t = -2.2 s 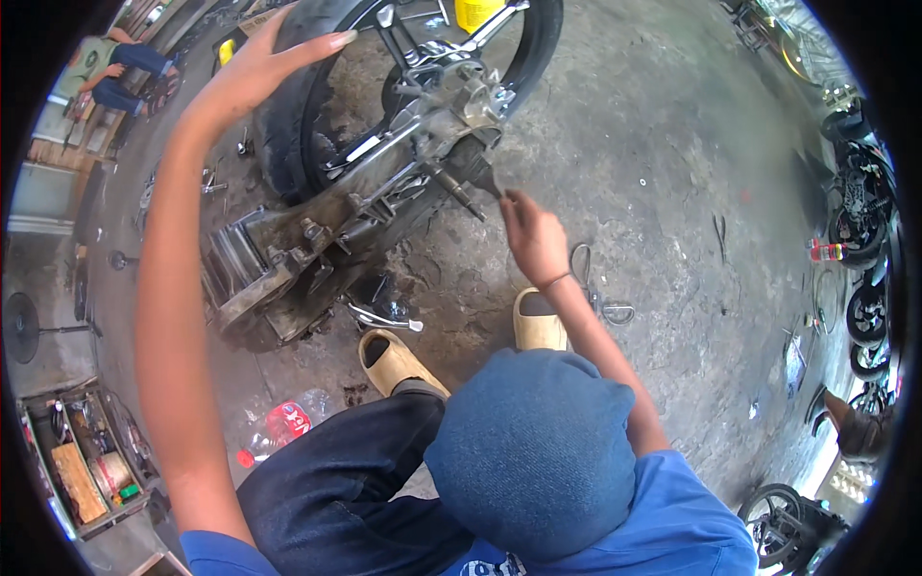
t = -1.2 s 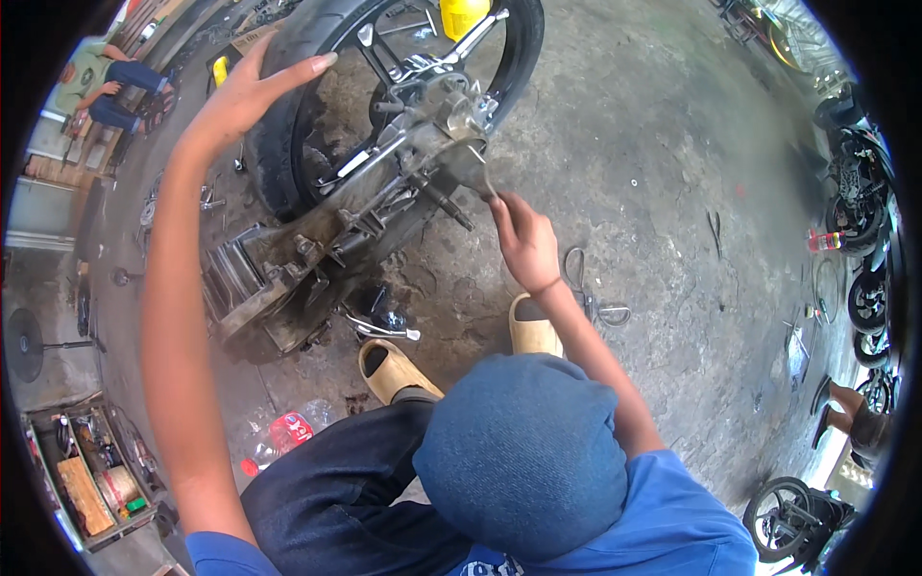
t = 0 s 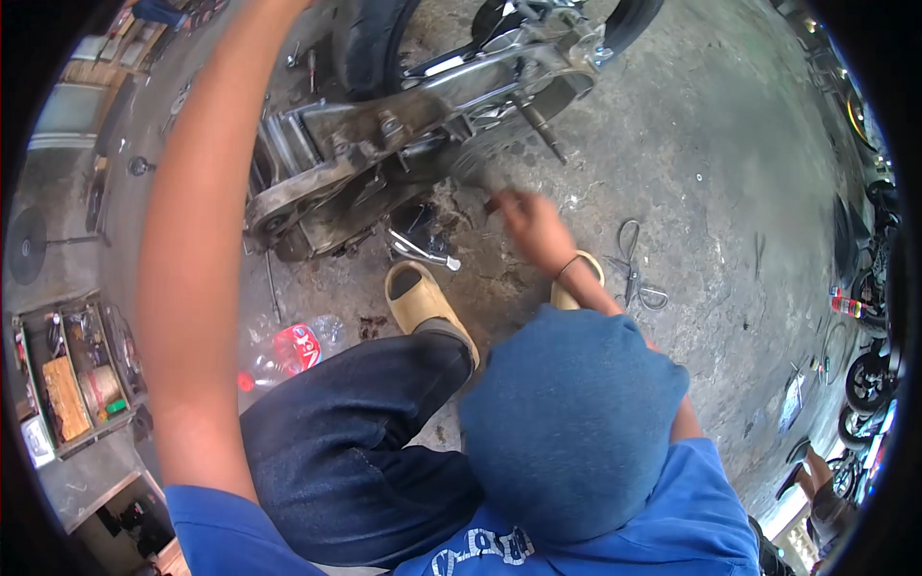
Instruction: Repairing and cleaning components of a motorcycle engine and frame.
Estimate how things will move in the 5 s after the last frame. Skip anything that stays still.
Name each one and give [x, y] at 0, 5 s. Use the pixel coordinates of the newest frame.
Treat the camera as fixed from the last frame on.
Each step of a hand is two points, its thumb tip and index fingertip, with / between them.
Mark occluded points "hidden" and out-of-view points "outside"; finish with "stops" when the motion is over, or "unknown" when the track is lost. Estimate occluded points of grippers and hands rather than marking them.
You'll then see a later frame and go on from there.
dark-bristled cleaning brush: [478, 192] [416, 193]
right hand: [502, 196]/[499, 212] [426, 216]/[419, 193]

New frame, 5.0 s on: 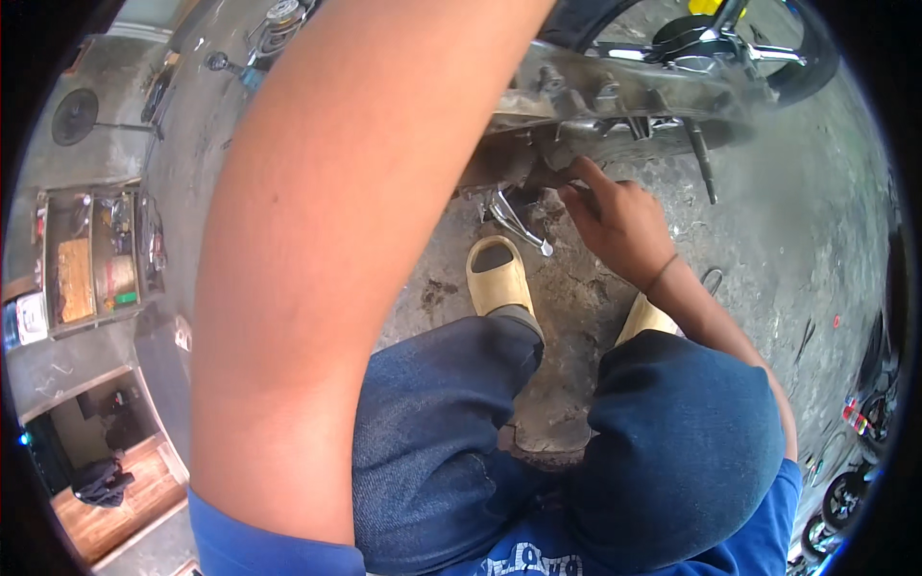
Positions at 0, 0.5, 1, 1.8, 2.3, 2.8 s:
dark-bristled cleaning brush: [555, 167] [650, 155] [682, 179] [608, 175] [631, 187] [614, 161]
right hand: [560, 194]/[557, 168] [652, 182]/[646, 164] [690, 216]/[689, 203] [642, 225]/[642, 191] [656, 234]/[650, 197] [652, 218]/[645, 183]

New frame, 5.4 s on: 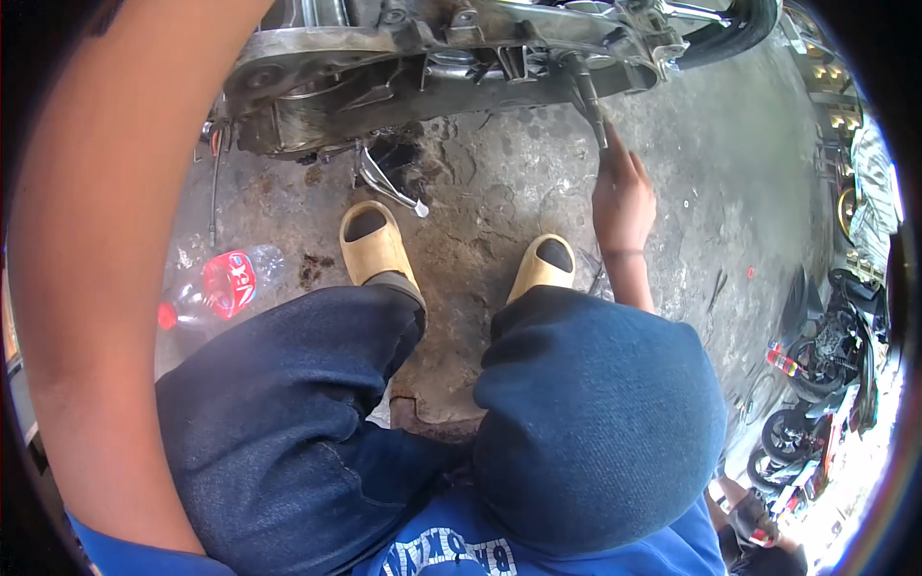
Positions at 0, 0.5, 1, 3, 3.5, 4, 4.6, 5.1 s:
dark-bristled cleaning brush: [588, 108] [621, 122] [606, 122] [461, 129] [568, 151] [563, 119] [540, 131] [558, 134]
right hand: [609, 174]/[606, 142] [633, 164]/[627, 129] [629, 168]/[624, 134] [526, 172]/[524, 151] [571, 197]/[569, 169] [581, 172]/[585, 144] [528, 177]/[524, 148] [540, 189]/[548, 164]

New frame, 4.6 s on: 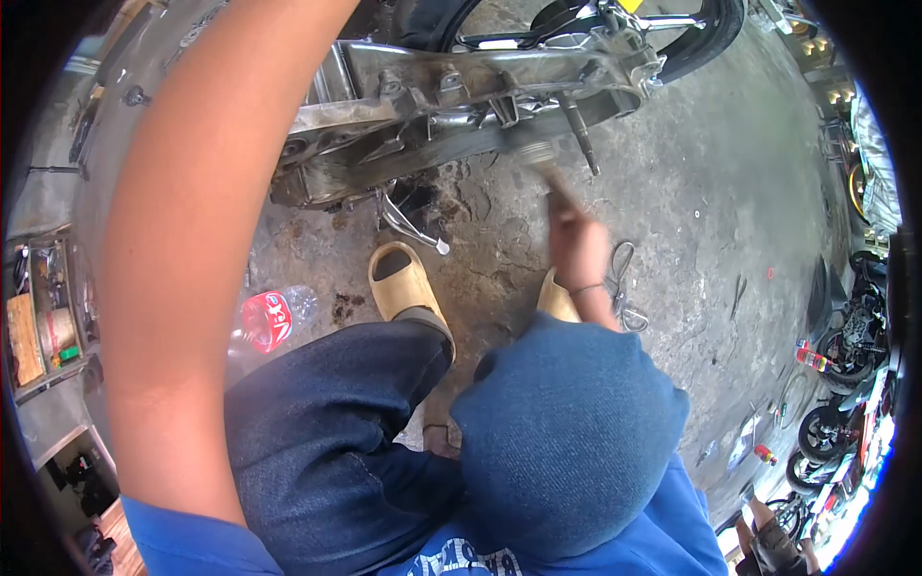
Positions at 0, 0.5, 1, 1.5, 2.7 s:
dark-bristled cleaning brush: [542, 161] [560, 162] [465, 213] [374, 167] [519, 157]
scooter engine casing with rear wheel: [464, 92] [470, 93] [500, 90] [485, 85] [533, 78]
right hand: [535, 206]/[529, 180] [549, 216]/[554, 192] [507, 233]/[497, 211] [434, 179]/[408, 151] [509, 208]/[513, 174]

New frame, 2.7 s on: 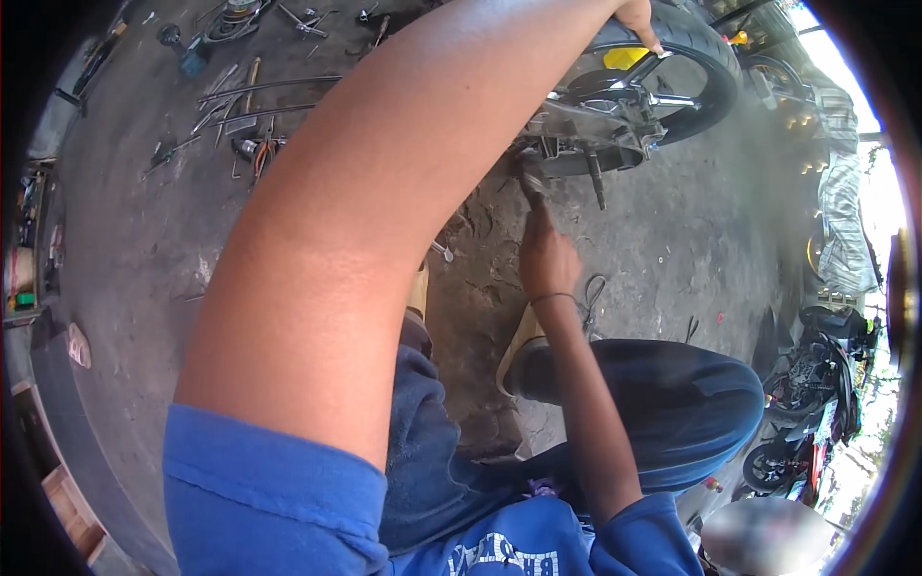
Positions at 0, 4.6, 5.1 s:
dark-bristled cleaning brush: [532, 187] [518, 174] [408, 200]
right hand: [517, 227]/[523, 201] [481, 213]/[481, 200] [418, 231]/[422, 222]

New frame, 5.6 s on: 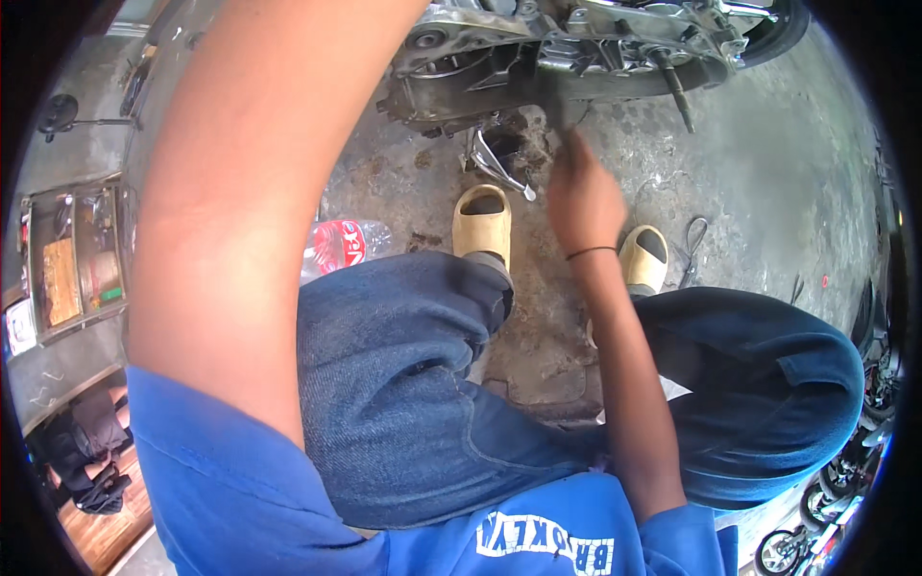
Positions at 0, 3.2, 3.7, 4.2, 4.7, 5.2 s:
dark-bristled cleaning brush: [553, 104] [444, 127] [565, 133] [511, 100] [519, 116] [526, 140]
scooter engine casing with rear wheel: [559, 37] hidden [558, 41] [577, 38] [581, 45] [605, 43]
right hand: [550, 160]/[553, 138] [546, 135]/[556, 134] [613, 154]/[625, 152] [539, 110]/[549, 103] [559, 139]/[550, 132] [547, 186]/[546, 148]

